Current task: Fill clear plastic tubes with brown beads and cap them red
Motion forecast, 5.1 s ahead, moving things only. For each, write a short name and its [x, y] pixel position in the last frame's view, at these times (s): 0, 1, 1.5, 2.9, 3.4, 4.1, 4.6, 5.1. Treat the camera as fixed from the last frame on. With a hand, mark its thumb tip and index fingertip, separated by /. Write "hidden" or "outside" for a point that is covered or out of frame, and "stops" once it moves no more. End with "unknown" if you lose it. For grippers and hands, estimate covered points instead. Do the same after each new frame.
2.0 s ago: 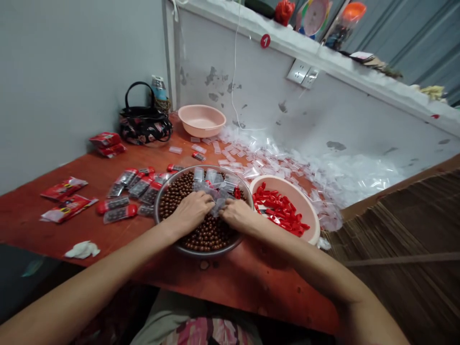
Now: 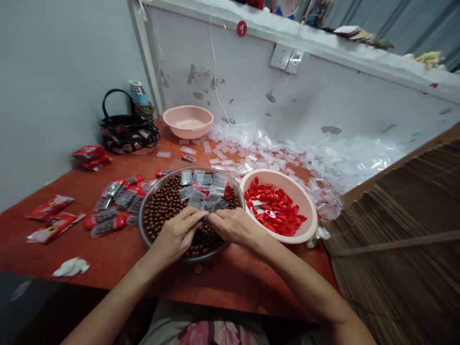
clear plastic tube: [205, 218] [203, 211] [193, 216] [187, 229] [181, 229] [63, 194] stops
red cap: hidden hidden hidden [201, 222] [194, 220] [130, 199] [86, 185] [86, 185]
clear plastic tube: hidden hidden hidden hidden hidden [199, 199] [195, 217] [191, 211]
left hand: [200, 222]/[211, 215] [195, 220]/[199, 208] [194, 219]/[197, 207] [194, 227]/[203, 216] [189, 223]/[197, 213] [140, 205]/[144, 191] [156, 213]/[165, 199] [184, 219]/[191, 207]
right hand: [213, 223]/[212, 223] [227, 226]/[228, 212] [266, 207]/[264, 204] [210, 220]/[208, 213] [197, 216]/[192, 218] [204, 201]/[201, 197] [195, 224]/[191, 221] [197, 224]/[194, 206]

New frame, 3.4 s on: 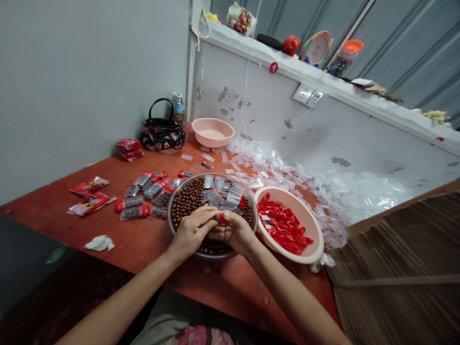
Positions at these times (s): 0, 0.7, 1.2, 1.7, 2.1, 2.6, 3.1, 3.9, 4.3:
clear plastic tube: [218, 222] [132, 176] stops
red cap: [222, 218] [174, 192] [141, 173] stops
clear plastic tube: hidden [221, 203] [215, 218] [217, 211] [203, 210] [200, 207] [205, 211] [205, 213] [210, 218]
red cap: hidden hidden hidden hidden [221, 196] [222, 190] [223, 199] [226, 209] [217, 215]
left hand: [216, 221]/[222, 214] [179, 197]/[182, 186] [190, 207]/[197, 196] [211, 216]/[216, 208] [203, 208]/[204, 201] [200, 207]/[203, 200] [205, 212]/[209, 204] [206, 214]/[211, 207] [208, 220]/[214, 212]
right hand: [224, 215]/[217, 217] [226, 205]/[223, 201] [214, 224]/[210, 221] [222, 222]/[221, 207] [226, 195]/[222, 196] [223, 194]/[221, 193] [219, 205]/[222, 202] [226, 211]/[223, 203] [221, 220]/[213, 210]

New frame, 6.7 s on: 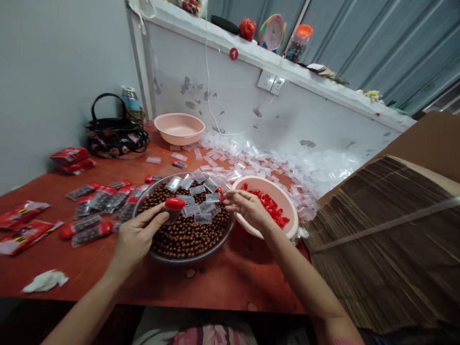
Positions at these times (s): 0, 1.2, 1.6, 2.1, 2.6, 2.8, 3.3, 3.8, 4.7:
clear plastic tube: hidden [203, 223] [188, 220] [187, 214] [187, 220] [176, 215] [176, 215] [178, 218] [180, 220]
left hand: [166, 214]/[166, 204] [158, 216]/[161, 203] [162, 217]/[166, 203] [179, 221]/[183, 210] [179, 223]/[186, 213] [172, 217]/[177, 206] [172, 215]/[177, 208] [178, 217]/[178, 208] [178, 224]/[184, 212]
right hand: [234, 198]/[227, 196] [204, 227]/[205, 229] [189, 222]/[186, 218] [194, 219]/[188, 206] [198, 227]/[197, 223] [206, 227]/[206, 224] [204, 218]/[203, 215] [255, 202]/[254, 205] [183, 217]/[181, 205]

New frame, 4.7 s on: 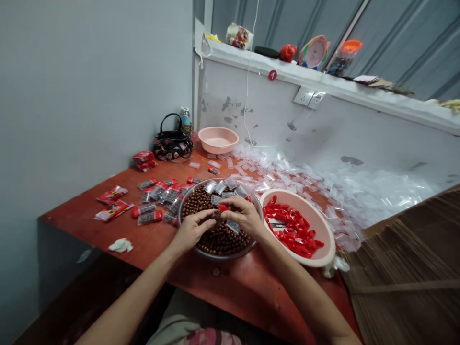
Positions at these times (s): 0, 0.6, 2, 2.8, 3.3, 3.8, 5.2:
clear plastic tube: [216, 218] [216, 219] [215, 229] [215, 224] [216, 218] hidden hidden
red cap: [223, 208] [225, 217] [218, 225] [218, 219] [218, 211] hidden hidden
right hand: [221, 215]/[219, 205] [229, 221]/[221, 205] [221, 229]/[218, 229] [222, 217]/[215, 213] [225, 210]/[218, 208] [255, 216]/[249, 211] [220, 226]/[218, 226]

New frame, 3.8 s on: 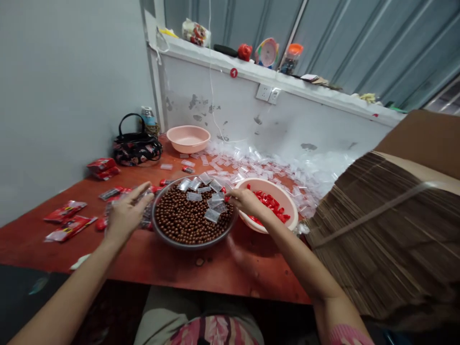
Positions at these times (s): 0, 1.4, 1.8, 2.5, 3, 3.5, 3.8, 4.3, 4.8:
clear plastic tube: hidden [196, 214] [202, 192] [200, 171] [207, 152] [200, 172] [211, 182] [221, 185] [240, 170]
red cap: hidden hidden hidden hidden hidden hidden hidden [261, 196] [262, 166]
right hand: [229, 203]/[224, 200] [199, 220]/[197, 220] [202, 198]/[200, 192] [203, 171]/[203, 168] [213, 151]/[206, 148] [215, 180]/[218, 177] [260, 196]/[256, 196] [261, 198]/[260, 197] [263, 165]/[261, 167]

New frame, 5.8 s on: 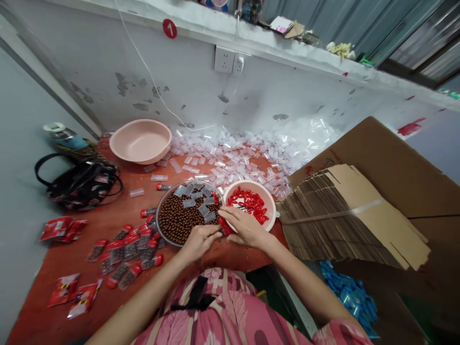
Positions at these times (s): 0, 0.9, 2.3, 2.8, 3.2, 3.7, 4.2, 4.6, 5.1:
clear plastic tube: [221, 231] [201, 226] [195, 225] [192, 228] [191, 224] [159, 222] [131, 219] stops
red cap: [225, 227] [201, 219] [197, 217] [191, 217] [190, 215] [124, 229] [126, 215] stops
left hand: [222, 234]/[228, 234] [199, 223]/[202, 217] [190, 227]/[191, 218] [187, 224]/[189, 216] [186, 221]/[188, 215] [135, 233]/[133, 228] [162, 233]/[164, 227] [170, 229]/[171, 222] [187, 221]/[190, 213]
right hand: [226, 237]/[220, 220] [198, 230]/[197, 209] [196, 216]/[191, 212] [188, 239]/[189, 211] [186, 232]/[188, 209] [189, 205]/[182, 199] [194, 215]/[191, 216] [187, 223]/[184, 212] [195, 219]/[190, 211]

